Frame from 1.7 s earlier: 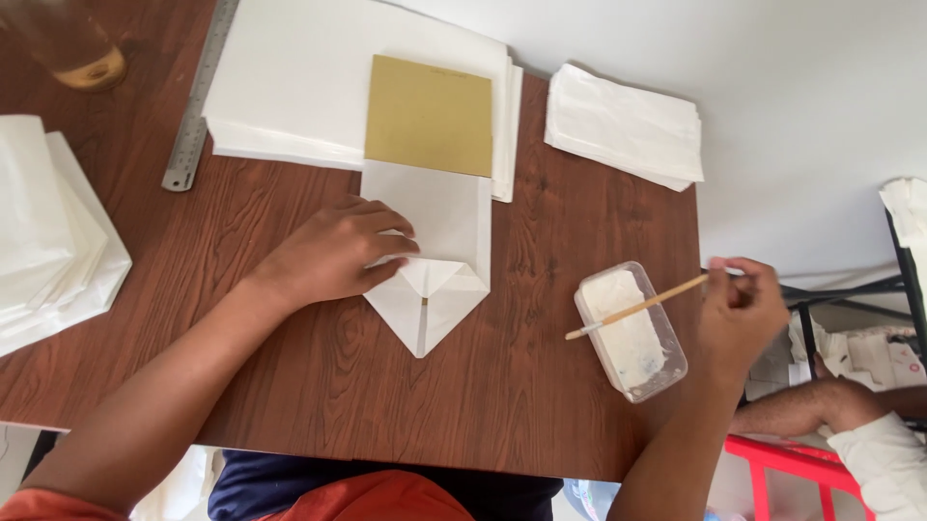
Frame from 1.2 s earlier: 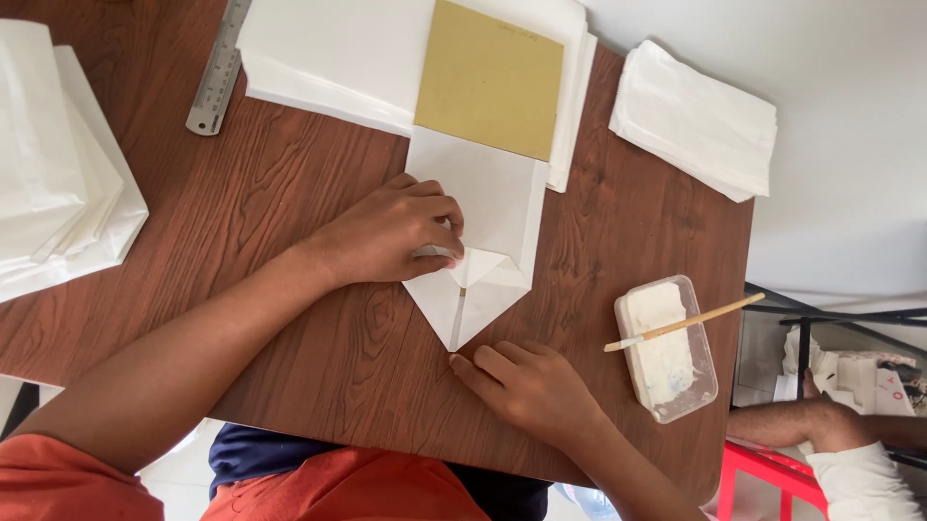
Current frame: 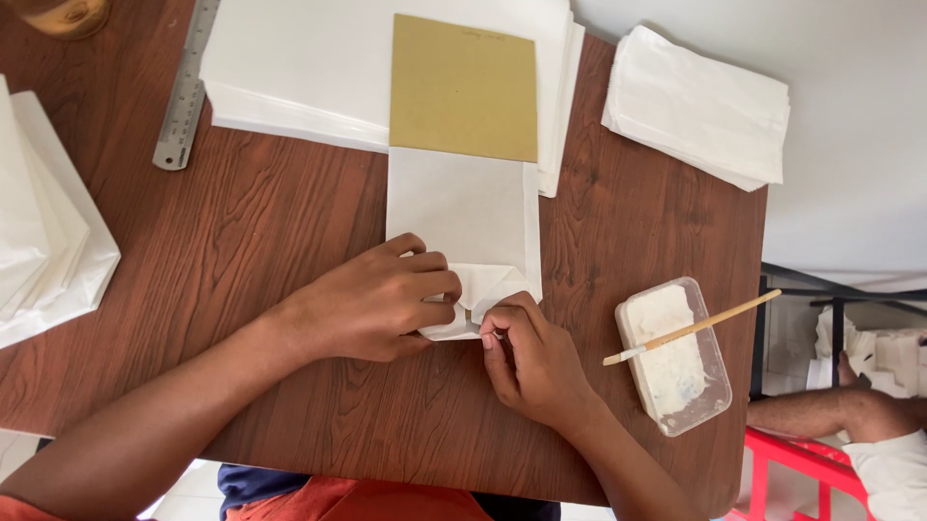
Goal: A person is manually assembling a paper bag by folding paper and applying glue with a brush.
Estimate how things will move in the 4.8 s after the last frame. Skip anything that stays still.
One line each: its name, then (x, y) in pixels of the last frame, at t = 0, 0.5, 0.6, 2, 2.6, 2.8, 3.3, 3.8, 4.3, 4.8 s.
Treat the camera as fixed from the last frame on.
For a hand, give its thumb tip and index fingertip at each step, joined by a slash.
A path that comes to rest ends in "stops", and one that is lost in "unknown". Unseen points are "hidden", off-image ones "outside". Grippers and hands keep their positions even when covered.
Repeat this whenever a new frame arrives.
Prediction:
left hand: (424, 337)/(442, 318) (441, 319)/(421, 329) (447, 319)/(417, 329) (436, 326)/(431, 317) (442, 296)/(441, 295) (442, 302)/(440, 295) (447, 291)/(442, 295) (452, 288)/(451, 279) stops
right hand: (491, 332)/(486, 331) (522, 321)/(515, 321) (522, 323)/(512, 324) (485, 320)/(475, 313) (476, 310)/(476, 311) (475, 307)/(477, 312) (478, 305)/(481, 311) (477, 307)/(481, 312) (473, 291)/(490, 279) (463, 317)/(496, 268)

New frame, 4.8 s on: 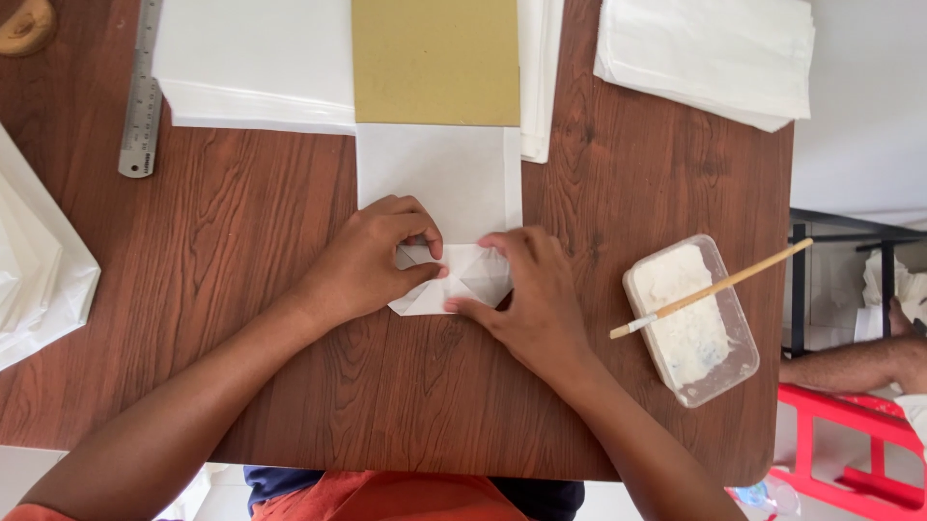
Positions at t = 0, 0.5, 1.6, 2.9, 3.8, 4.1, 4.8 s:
white paper bag: (440, 219) (438, 217) (439, 219) (446, 211) (416, 227) (395, 239) (674, 121)
yellow cardboard template: (436, 61) (436, 61) (436, 61) (443, 49) (208, 20) (185, 3) (170, 183)
left hand: (438, 271)/(435, 260) (436, 272)/(432, 257) (419, 310)/(433, 252) (446, 319)/(424, 328) (237, 128)/(228, 86) (203, 120)/(195, 68) (82, 83)/outside
right hand: (450, 300)/(481, 245) (416, 306)/(465, 241) (470, 268)/(473, 244) (504, 276)/(522, 259) (524, 341)/(509, 337) (481, 350)/(508, 392) (731, 300)/(702, 280)

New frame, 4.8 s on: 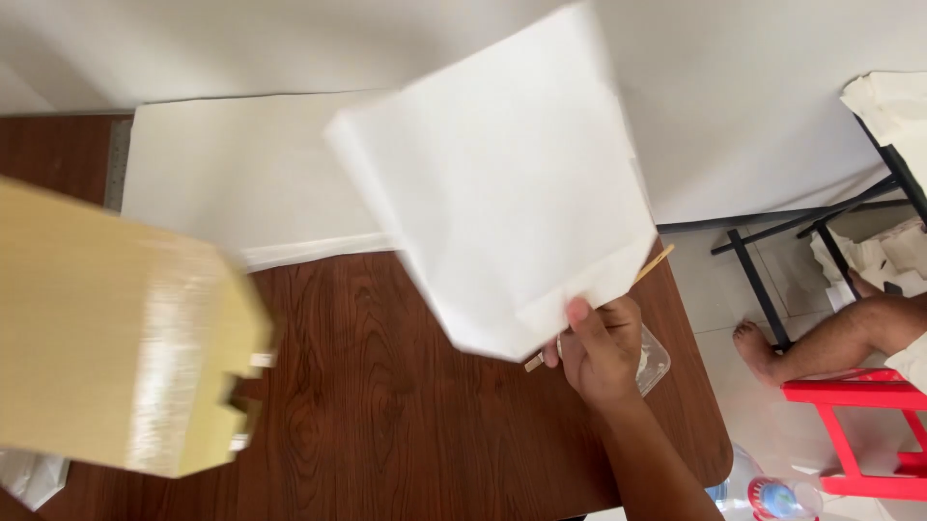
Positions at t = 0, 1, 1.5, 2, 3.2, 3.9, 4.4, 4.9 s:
white paper bag: (500, 188) (357, 364) outside outside outside stops
yellow cardboard template: (123, 333) (224, 297) (224, 297) (237, 372) (308, 368) (363, 280) (352, 279) (361, 276)
white paper sheet: hidden hidden hidden hidden (266, 176) (234, 179) (232, 180) (242, 175)
left hand: (52, 278)/outside outside/(316, 513) outside outside (131, 247)/(126, 256) (82, 249)/(81, 239) (86, 250)/(73, 253) (92, 247)/(67, 236)

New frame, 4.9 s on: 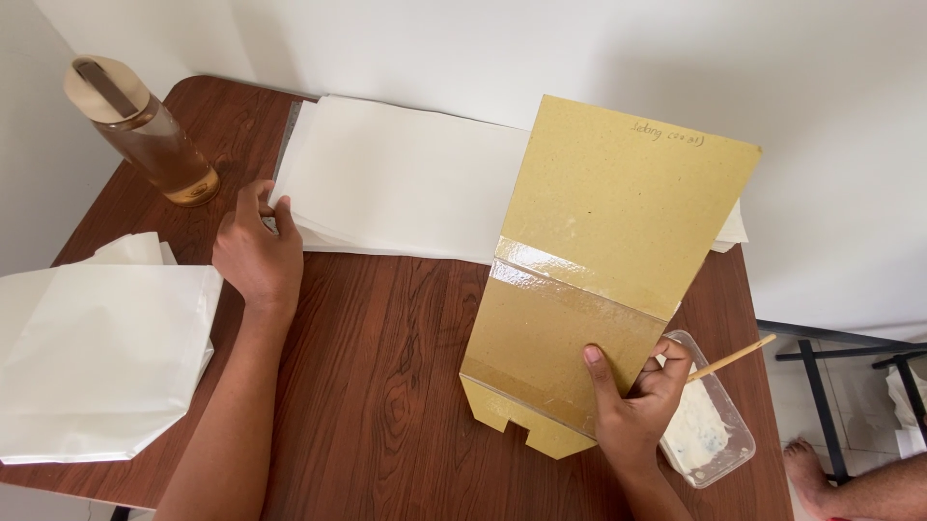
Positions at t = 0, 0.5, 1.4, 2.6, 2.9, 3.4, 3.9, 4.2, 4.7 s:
yellow cardboard template: (591, 282) (593, 281) (633, 274) (684, 277) (660, 276) (590, 287) (502, 316) (480, 324) (480, 321)
white paper sheet: (406, 174) (406, 175) (413, 181) (396, 288) (352, 417) (409, 411) (397, 402) stops
left hand: (279, 202)/(268, 188) (272, 207)/(266, 170) (362, 220)/(303, 200) (353, 392)/(350, 347) (310, 457)/(312, 452) (439, 448)/(425, 390) (418, 454)/(404, 402) (416, 454)/(395, 402) (413, 452)/(394, 401)
right hand: (592, 354)/(645, 356) (594, 353)/(647, 356) (616, 351)/(672, 354) (687, 369)/(728, 352) (678, 377)/(714, 349) (631, 370)/(657, 330) (551, 363)/(566, 330) (501, 447)/(502, 409) (491, 466)/(488, 424)

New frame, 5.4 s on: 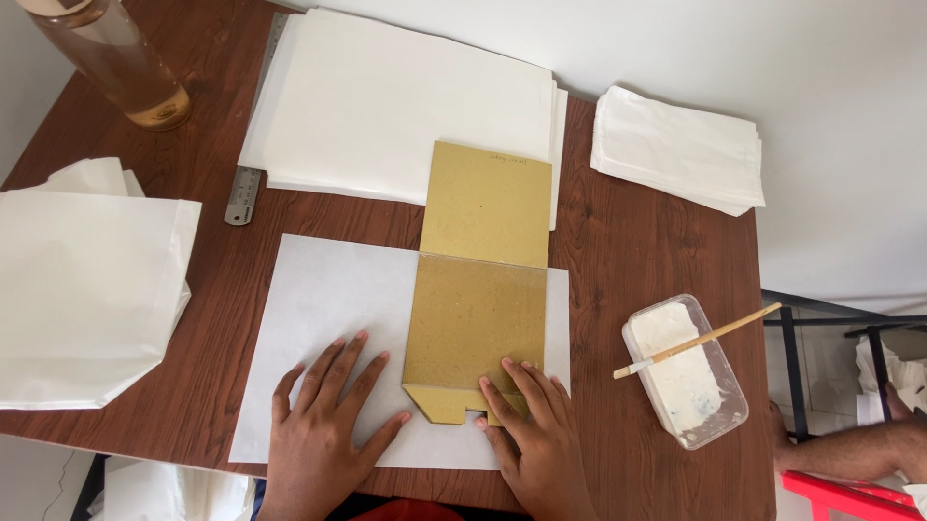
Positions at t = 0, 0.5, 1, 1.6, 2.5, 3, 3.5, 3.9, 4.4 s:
white paper sheet: (388, 350) (388, 350) (388, 350) (388, 350) (388, 350) (378, 350) (474, 362) stops
left hand: (406, 410)/(385, 354) (401, 411)/(386, 355) (403, 413)/(386, 356) (404, 412)/(386, 356) (404, 413)/(374, 354) (329, 434)/(315, 419) (499, 472)/(508, 425) (496, 479)/(506, 438) (449, 468)/(445, 464)
right hand: (483, 421)/(481, 382) (482, 420)/(483, 382) (484, 422)/(484, 380) (486, 422)/(479, 382) (489, 422)/(480, 380) (477, 433)/(481, 379) (565, 419)/(559, 362) (550, 419)/(547, 363) (561, 423)/(542, 389)

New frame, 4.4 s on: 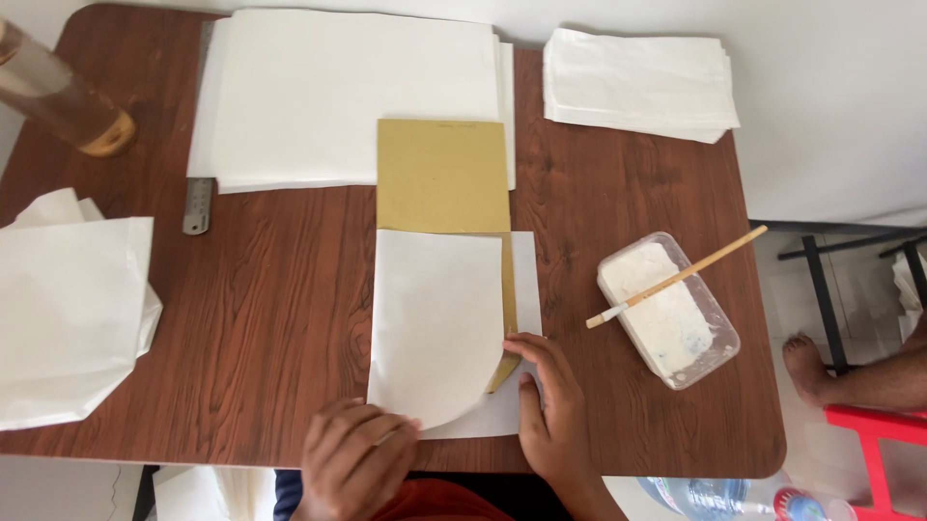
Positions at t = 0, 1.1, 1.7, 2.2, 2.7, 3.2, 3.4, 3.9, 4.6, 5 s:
yellow cardboard template: (443, 177) (434, 245) (435, 247) (433, 249) (433, 247) (431, 250) stops
white paper sheet: (440, 327) (343, 333) stops
left hand: (420, 432)/(413, 428) (396, 394)/(369, 348) (394, 399)/(373, 346) (392, 403)/(372, 350) stops
right hand: (530, 375)/(506, 344) (453, 388)/(450, 350) (454, 392)/(453, 351) (455, 395)/(445, 359) (451, 395)/(443, 364) stops

